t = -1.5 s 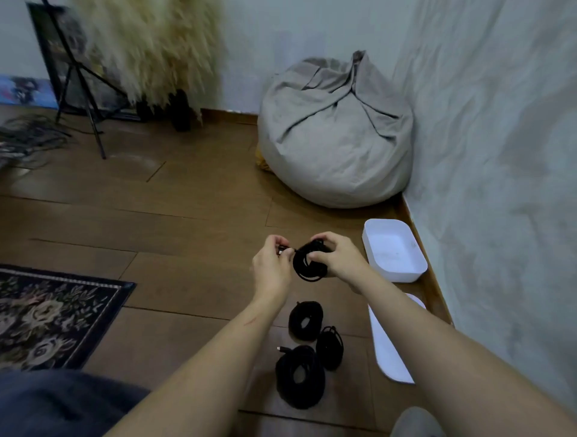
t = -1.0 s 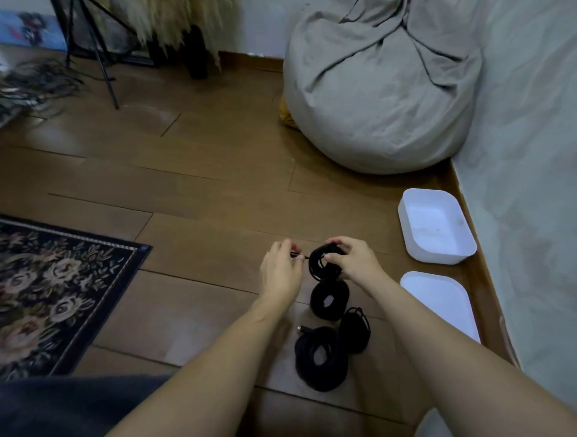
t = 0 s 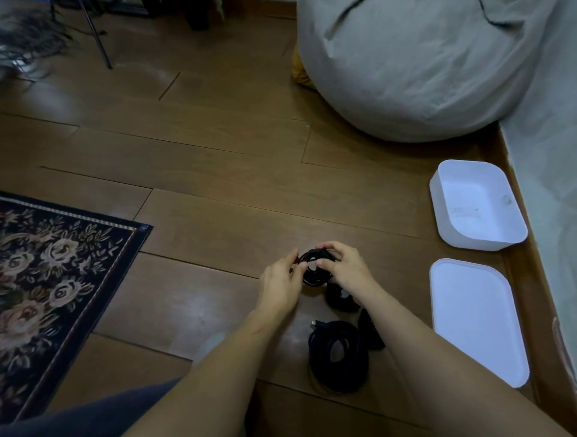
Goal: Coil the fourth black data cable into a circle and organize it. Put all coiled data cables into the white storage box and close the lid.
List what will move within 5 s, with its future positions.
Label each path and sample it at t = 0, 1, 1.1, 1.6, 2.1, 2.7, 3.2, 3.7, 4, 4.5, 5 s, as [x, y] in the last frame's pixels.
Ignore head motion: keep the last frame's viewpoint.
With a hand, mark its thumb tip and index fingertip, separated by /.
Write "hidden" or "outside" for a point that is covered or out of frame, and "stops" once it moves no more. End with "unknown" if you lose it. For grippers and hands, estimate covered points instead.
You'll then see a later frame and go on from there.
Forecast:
small round black cable coil: [316, 268] [303, 309] stops
medium black cable coil: [342, 296] [342, 296] [342, 296] [342, 296] [342, 296] [342, 296] [342, 296] [342, 296] [351, 289] [349, 291] [354, 242]
white storage box: [477, 205] [477, 205] [477, 205] [477, 205] [481, 204] [428, 196] [344, 221] [347, 229] stops
left hand: [302, 262]/[296, 247] [294, 303]/[289, 282] [293, 305]/[290, 283] [330, 261]/[321, 243] [435, 220]/[426, 202] [418, 203]/[389, 172] [313, 241]/[296, 223] [313, 259]/[310, 253] [343, 286]/[336, 262] [352, 305]/[341, 265] [355, 259]/[342, 215]
right hand: [319, 263]/[315, 249] [322, 300]/[319, 289] [333, 300]/[330, 290] [420, 276]/[421, 269] [483, 232]/[483, 248] [468, 230]/[470, 222] [395, 243]/[391, 231] [406, 261]/[405, 258] [372, 286]/[378, 268] [363, 298]/[365, 271] [371, 249]/[375, 223]

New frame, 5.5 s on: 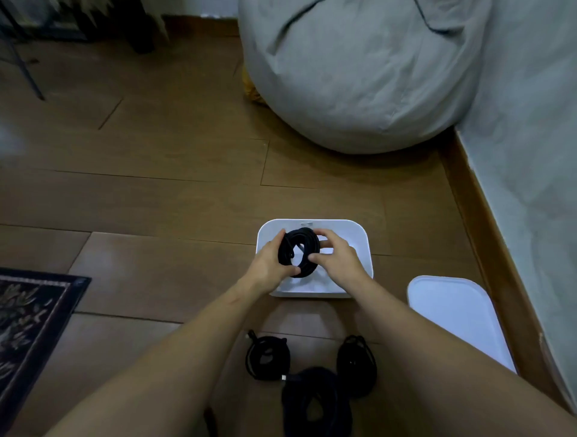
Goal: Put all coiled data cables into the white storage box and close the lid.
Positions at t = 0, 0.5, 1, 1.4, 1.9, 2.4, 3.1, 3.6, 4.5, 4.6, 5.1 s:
small round black cable coil: [268, 358] [268, 358] [268, 358] [268, 358] [271, 355] [281, 330] [339, 254] [335, 251] stops
left hand: [299, 270]/[281, 230] [294, 267]/[275, 235] [254, 300]/[261, 286] [256, 376]/[250, 342] [266, 376]/[256, 333] [275, 354]/[262, 309] [335, 267]/[327, 235] [335, 261]/[330, 242] [325, 320]/[330, 308] [337, 345]/[340, 323] [357, 376]/[349, 332]
right hand: [312, 257]/[312, 233] [304, 261]/[303, 231] [296, 308]/[289, 298] [277, 356]/[268, 333] [276, 368]/[274, 335] [293, 340]/[285, 312] [356, 262]/[356, 237] [369, 266]/[366, 242] [369, 329]/[367, 299] [373, 346]/[371, 317] [369, 382]/[366, 342]

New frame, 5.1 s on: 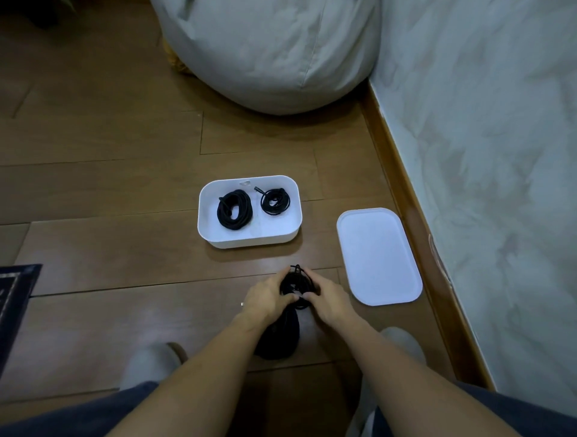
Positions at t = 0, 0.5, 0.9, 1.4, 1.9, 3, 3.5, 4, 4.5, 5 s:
thin oval black cable coil: [298, 287] [297, 286] [289, 273] [239, 212] [263, 222] [254, 231] stops
large thick black cable coil: [278, 333] [278, 333] [278, 333] [278, 333] [278, 333] [278, 333] [274, 324] [275, 322] [262, 277] [239, 212]
left hand: [297, 292]/[289, 263] [298, 295]/[290, 267] [288, 282]/[282, 251] [235, 221]/[230, 196] [259, 231]/[255, 207] [245, 277]/[247, 264] [266, 344]/[244, 300] [265, 347]/[247, 299] [254, 295]/[232, 252] [235, 228]/[207, 194]
right hand: [306, 294]/[302, 267] [310, 293]/[305, 268] [302, 282]/[295, 256] [252, 220]/[246, 196] [270, 227]/[261, 211] [274, 269]/[268, 257] [284, 338]/[285, 299] [282, 341]/[285, 300] [274, 294]/[274, 253] [251, 219]/[249, 184]

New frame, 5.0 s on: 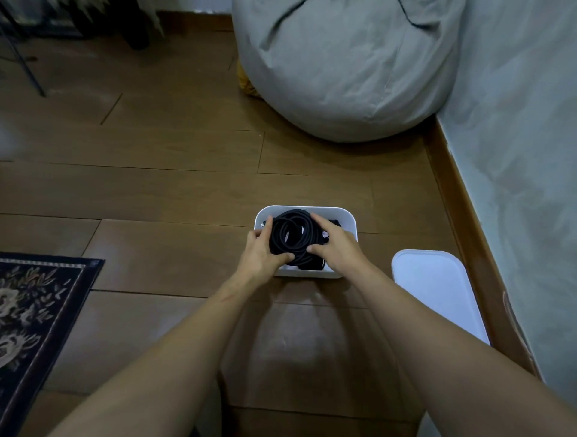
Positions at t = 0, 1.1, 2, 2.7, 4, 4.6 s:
large thick black cable coil: [295, 237] [291, 238] [309, 229] [309, 229] [309, 229] hidden
white box lid: [439, 297] [439, 297] [439, 297] [330, 332] [326, 248] [327, 237]
left hand: [292, 254]/[268, 215] [289, 263]/[271, 222] [296, 260]/[275, 240] [304, 336]/[303, 305] [251, 247]/[257, 242] [279, 246]/[272, 220]
right hand: [309, 248]/[311, 211] [307, 250]/[309, 226] [376, 269]/[380, 253] [340, 381]/[322, 351] [396, 259]/[383, 261] [379, 250]/[391, 219]

